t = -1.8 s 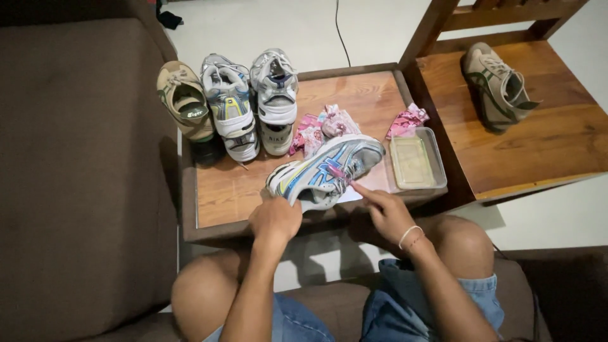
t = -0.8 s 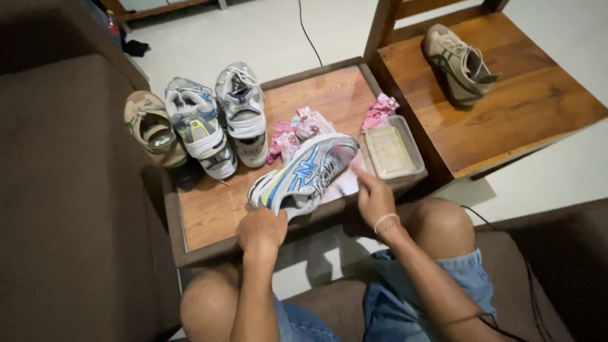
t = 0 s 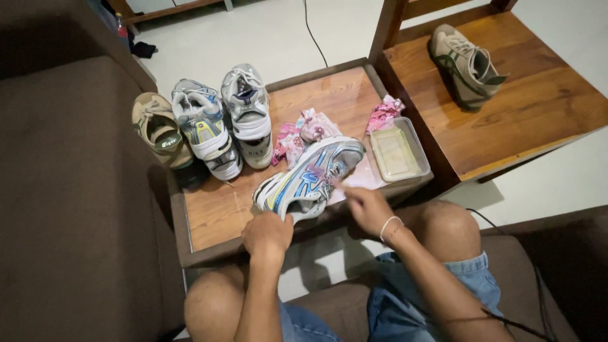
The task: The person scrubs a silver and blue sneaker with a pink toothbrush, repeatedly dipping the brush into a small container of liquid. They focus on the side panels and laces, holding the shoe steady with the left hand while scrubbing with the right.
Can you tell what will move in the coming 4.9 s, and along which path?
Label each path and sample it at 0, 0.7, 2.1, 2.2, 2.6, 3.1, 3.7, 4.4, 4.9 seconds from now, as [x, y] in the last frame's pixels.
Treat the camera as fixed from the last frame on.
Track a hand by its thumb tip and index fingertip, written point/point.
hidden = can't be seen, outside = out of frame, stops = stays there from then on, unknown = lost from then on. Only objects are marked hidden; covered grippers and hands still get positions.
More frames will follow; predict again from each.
pink toothbrush: [334, 183] [327, 189] [301, 192] [293, 205] [328, 172] [320, 181] [323, 182] [400, 148] [398, 156]
left hand: [287, 216]/[272, 226] [291, 220]/[274, 229] [294, 221]/[275, 226] [291, 221]/[274, 227] [293, 218]/[278, 225] [284, 212]/[271, 226] [282, 209]/[271, 225] [277, 209]/[266, 223] [277, 209]/[257, 190]
right hand: [349, 200]/[337, 192] [347, 205]/[333, 199] [328, 204]/[307, 197] [322, 212]/[297, 206] [340, 194]/[323, 177] [343, 201]/[320, 183] [344, 201]/[325, 185] [405, 178]/[400, 148] [406, 182]/[399, 161]

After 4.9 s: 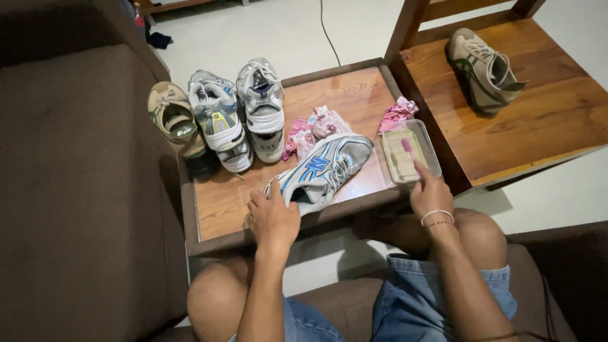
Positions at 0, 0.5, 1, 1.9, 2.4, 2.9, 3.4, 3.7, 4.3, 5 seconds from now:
pink toothbrush: [412, 158] [365, 166] [362, 162] [363, 161] [343, 178] [344, 172] [341, 181] [342, 180] [330, 184] [314, 200]
left hand: [291, 203]/[272, 182] [284, 204]/[282, 177] [276, 195]/[274, 177] [317, 190]/[298, 194] [308, 180]/[293, 187] [304, 175]/[291, 184] [299, 174]/[292, 186] [295, 170]/[289, 186] [284, 166]/[286, 179] [266, 165]/[288, 177]
right hand: [419, 184]/[413, 163] [375, 186]/[366, 179] [378, 188]/[366, 167] [377, 186]/[364, 165] [363, 206]/[347, 184] [367, 197]/[350, 177] [359, 209]/[344, 186] [359, 206]/[346, 186] [351, 209]/[334, 191] [337, 218]/[318, 207]

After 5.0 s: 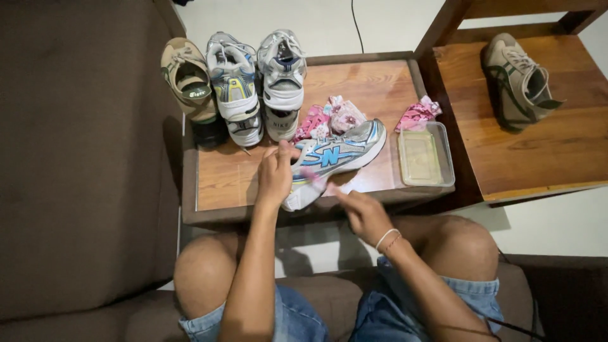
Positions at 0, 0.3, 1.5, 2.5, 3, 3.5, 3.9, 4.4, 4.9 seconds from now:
pink toothbrush: [324, 184] [325, 189] [355, 165] [387, 150] [343, 176] [360, 165] [335, 187] [352, 169] [360, 164]
left hand: [281, 140]/[301, 157] [281, 139]/[303, 157] [293, 141]/[302, 162] [299, 147]/[299, 167] [295, 146]/[303, 156] [288, 145]/[301, 157] [285, 145]/[298, 162] [287, 144]/[297, 161] [296, 145]/[298, 164]
right hand: [343, 206]/[327, 192] [350, 206]/[331, 192] [373, 193]/[361, 171] [393, 177]/[386, 156] [363, 197]/[350, 182] [374, 190]/[363, 173] [355, 207]/[342, 198] [369, 191]/[358, 184] [376, 193]/[364, 173]

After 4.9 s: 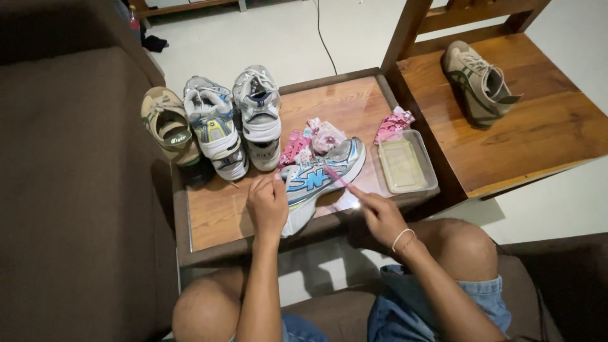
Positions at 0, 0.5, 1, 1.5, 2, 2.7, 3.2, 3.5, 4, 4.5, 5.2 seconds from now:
pink toothbrush: [342, 181] [366, 164] [333, 201] [340, 190] [327, 207] [345, 182] [348, 179] [359, 172] [368, 172] [349, 190] [350, 183]
right hand: [362, 208]/[347, 190] [382, 192]/[371, 173] [358, 217]/[342, 205] [359, 213]/[346, 197] [352, 222]/[334, 210] [363, 208]/[353, 199] [363, 206]/[352, 189] [374, 197]/[364, 179] [379, 196]/[372, 177] [363, 213]/[353, 202] [365, 207]/[353, 188]

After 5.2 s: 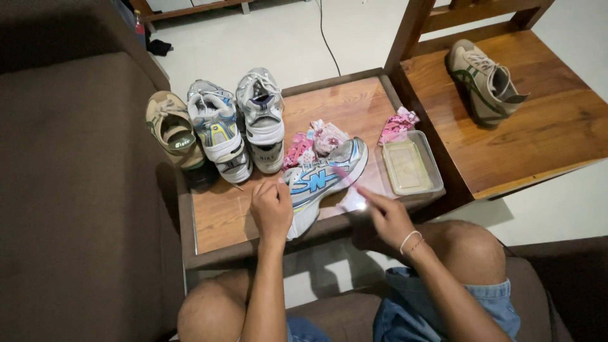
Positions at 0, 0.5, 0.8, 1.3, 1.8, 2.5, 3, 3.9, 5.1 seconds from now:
pink toothbrush: [352, 183] [370, 171] [372, 173] [349, 189] [344, 190] [343, 185] [366, 177] [344, 191] [329, 202]
right hand: [368, 207]/[356, 188] [381, 195]/[374, 176] [382, 195]/[375, 175] [368, 211]/[354, 194] [365, 212]/[350, 195] [366, 212]/[351, 193] [378, 198]/[367, 183] [365, 212]/[350, 195] [346, 221]/[332, 209]

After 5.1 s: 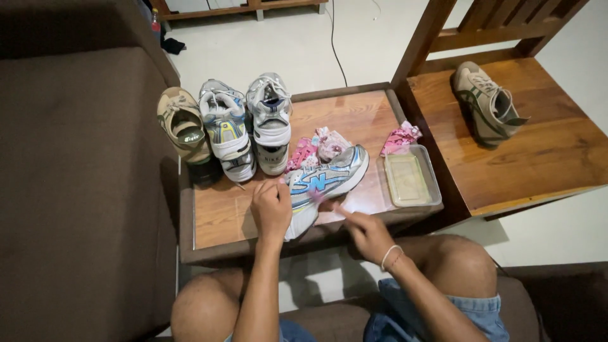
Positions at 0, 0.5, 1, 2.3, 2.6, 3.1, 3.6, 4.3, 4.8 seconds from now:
pink toothbrush: [332, 204] [349, 193] [340, 199] [332, 208] [335, 208] [411, 171] [410, 176] [358, 185] [335, 201]
right hand: [347, 224]/[334, 212] [364, 214]/[355, 203] [356, 221]/[343, 205] [353, 226]/[339, 213] [353, 227]/[339, 211] [416, 201]/[413, 180] [413, 205]/[411, 183] [375, 213]/[364, 192] [356, 225]/[345, 218]

